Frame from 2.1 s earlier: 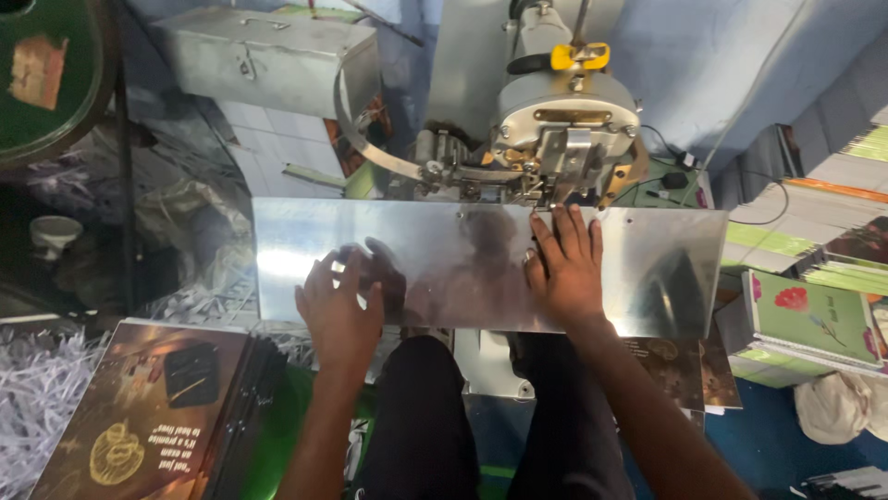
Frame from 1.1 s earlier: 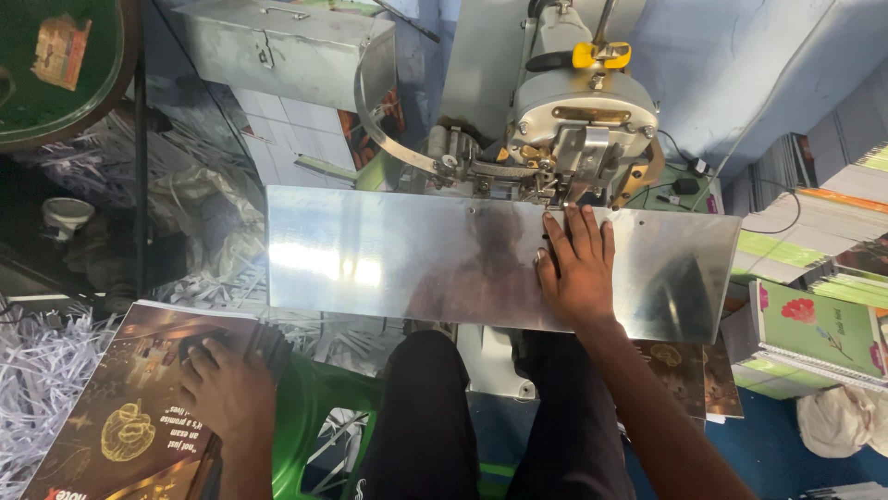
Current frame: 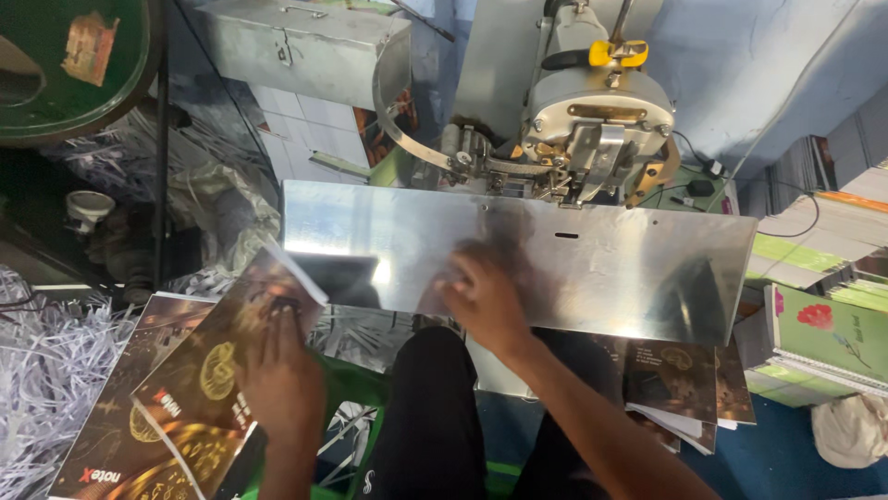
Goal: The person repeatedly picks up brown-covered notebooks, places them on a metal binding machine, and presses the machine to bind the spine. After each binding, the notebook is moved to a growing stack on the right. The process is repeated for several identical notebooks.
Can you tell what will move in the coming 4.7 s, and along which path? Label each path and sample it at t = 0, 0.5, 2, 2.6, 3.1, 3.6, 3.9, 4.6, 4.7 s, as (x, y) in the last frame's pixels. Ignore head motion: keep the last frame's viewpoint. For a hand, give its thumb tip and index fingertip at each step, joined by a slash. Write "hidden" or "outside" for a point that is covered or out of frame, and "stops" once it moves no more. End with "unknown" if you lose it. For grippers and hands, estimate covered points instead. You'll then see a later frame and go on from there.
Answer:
brown noteX notebook: (233, 368) (285, 339) (370, 296) (374, 296) (373, 291) (368, 273) (361, 269) (313, 245) (305, 243)
left hand: (297, 339)/(286, 309) (342, 327)/(337, 298) (294, 255)/(282, 239) (298, 256)/(285, 236) (297, 251)/(279, 235) (274, 281)/(274, 276) (284, 307)/(286, 289) (246, 301)/(246, 284) (240, 298)/(237, 282)
right hand: (438, 285)/(449, 256) (362, 263)/(348, 281) (447, 289)/(436, 271) (451, 287)/(440, 270) (453, 287)/(442, 270) (455, 276)/(441, 254) (448, 274)/(437, 255) (447, 256)/(438, 220) (441, 262)/(427, 227)

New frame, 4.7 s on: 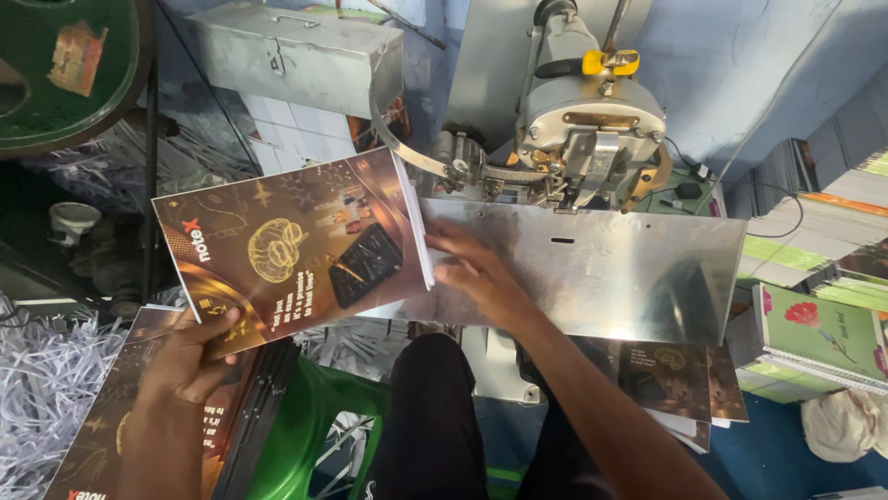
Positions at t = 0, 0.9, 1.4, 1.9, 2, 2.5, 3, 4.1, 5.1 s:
brown noteX notebook: (301, 253) (271, 244) (285, 239) (327, 253) (333, 253) (354, 259) (363, 262) (430, 266) (491, 268)
left hand: (233, 309)/(230, 293) (120, 265)/(169, 280) (167, 256)/(172, 233) (235, 206)/(235, 197) (248, 203)/(248, 196) (281, 207)/(276, 204) (291, 209)/(277, 212) (360, 213)/(335, 217) (421, 218)/(396, 218)
right hand: (438, 269)/(423, 235) (385, 294)/(392, 287) (393, 266)/(386, 253) (419, 232)/(414, 225) (425, 229)/(419, 226) (435, 222)/(446, 244) (447, 227)/(456, 243) (515, 230)/(523, 244) (580, 239)/(598, 206)

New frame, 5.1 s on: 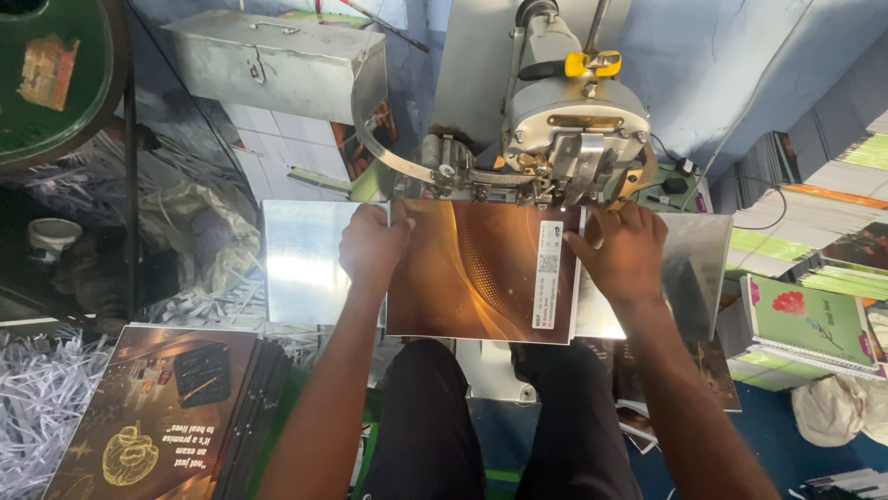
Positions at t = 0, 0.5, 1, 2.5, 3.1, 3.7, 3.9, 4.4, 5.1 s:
brown noteX notebook: (483, 271) (484, 272) (486, 272) (538, 274) (541, 276) (552, 276) (556, 277) (577, 276) (602, 278)
left hand: (410, 224)/(385, 224) (414, 222)/(389, 227) (412, 224)/(379, 215) (461, 240)/(464, 224) (462, 242)/(467, 222) (475, 245)/(480, 222) (475, 245)/(484, 220) (491, 250)/(500, 222) (519, 254)/(529, 225)
right hand: (570, 239)/(587, 205) (574, 245)/(580, 207) (573, 246)/(578, 208) (629, 247)/(637, 211) (632, 248)/(639, 212) (616, 237)/(634, 209) (593, 241)/(608, 220) (558, 232)/(569, 202) (580, 237)/(591, 204)

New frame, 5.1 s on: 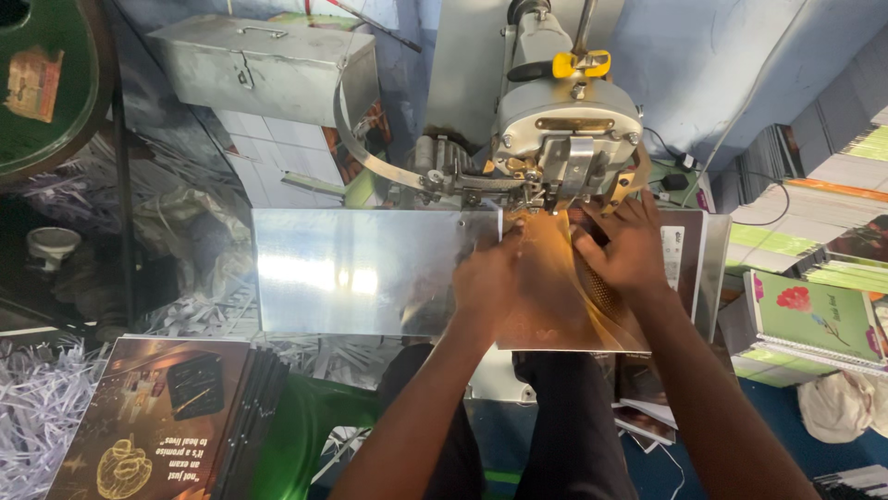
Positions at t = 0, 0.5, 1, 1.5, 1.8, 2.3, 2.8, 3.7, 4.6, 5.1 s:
brown noteX notebook: (599, 279) (610, 280) (613, 282) (615, 282) (623, 280) (648, 282) (694, 274) (872, 200) (740, 263) (718, 262)
left hand: (516, 257)/(524, 227) (525, 253)/(533, 225) (528, 254)/(536, 225) (532, 266)/(536, 225) (536, 279)/(540, 230) (540, 293)/(547, 243) (544, 301)/(544, 245) (636, 321)/(633, 261) (639, 272)/(643, 274) (640, 230)/(642, 248)
right hand: (577, 238)/(588, 205) (586, 237)/(595, 217) (587, 236)/(599, 218) (599, 244)/(607, 220) (625, 258)/(618, 201) (653, 258)/(653, 207) (719, 253)/(732, 214) outside (667, 276)/(682, 229) (653, 287)/(668, 235)

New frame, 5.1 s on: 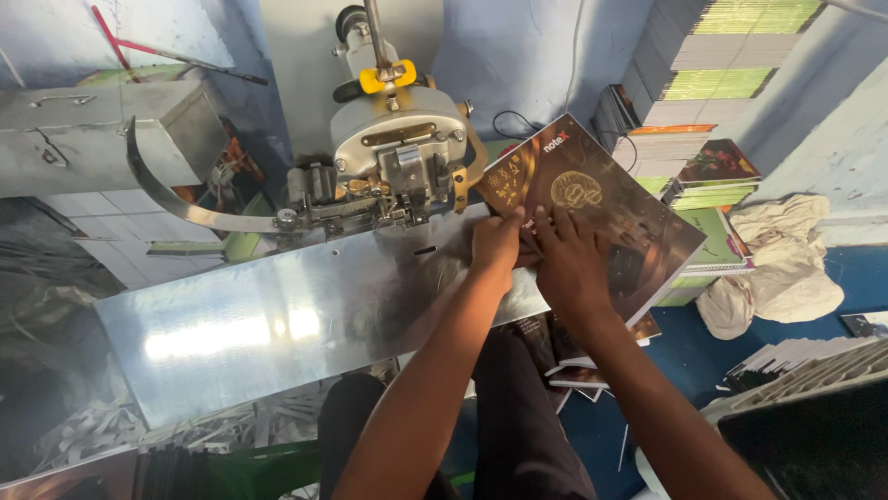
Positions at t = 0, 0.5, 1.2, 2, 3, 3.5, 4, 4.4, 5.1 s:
brown noteX notebook: (590, 219) (589, 226) (581, 239) (649, 219) (617, 273) (603, 301) stops
left hand: (521, 208)/(529, 224) (517, 210)/(527, 222) (512, 210)/(519, 226) (517, 224)/(521, 228) (530, 255)/(517, 237) (531, 258)/(518, 239) (534, 262)/(522, 237) (514, 263)/(498, 237) (432, 278)/(424, 258)
right hand: (543, 258)/(541, 208) (591, 255)/(587, 236) (645, 294)/(640, 289) (694, 290)/(699, 272) (662, 309)/(661, 323) (688, 282)/(677, 279) (656, 200)/(663, 184) (557, 209)/(578, 179) (442, 257)/(435, 226)

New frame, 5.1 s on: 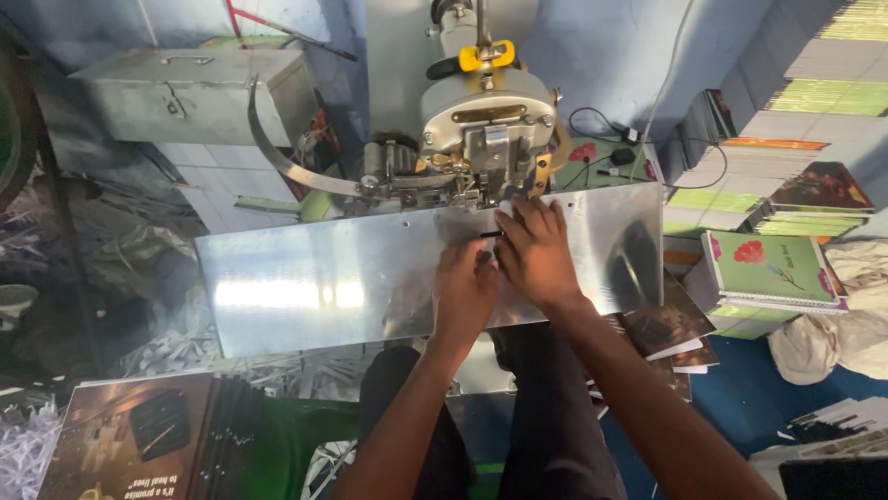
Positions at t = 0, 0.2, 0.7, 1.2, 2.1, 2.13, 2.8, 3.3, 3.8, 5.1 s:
brown noteX notebook: (118, 476) (118, 476) (118, 476) (118, 476) (130, 494) (131, 494) (101, 491) (237, 381) (295, 356) (330, 320)
left hand: (489, 263)/(484, 242) (473, 267)/(465, 242) (426, 269)/(414, 246) (269, 322)/(245, 305) (231, 426)/(181, 414) (231, 427)/(183, 415) (167, 405)/(158, 390) (294, 366)/(287, 328) (366, 391)/(356, 336) (289, 280)/(276, 263)
right hand: (501, 245)/(499, 213) (488, 248)/(483, 216) (480, 248)/(471, 216) (482, 251)/(474, 217) (486, 250)/(477, 215) (486, 250)/(477, 215) (418, 265)/(418, 237) (338, 261)/(332, 298) (375, 313)/(360, 295) (423, 303)/(409, 283)

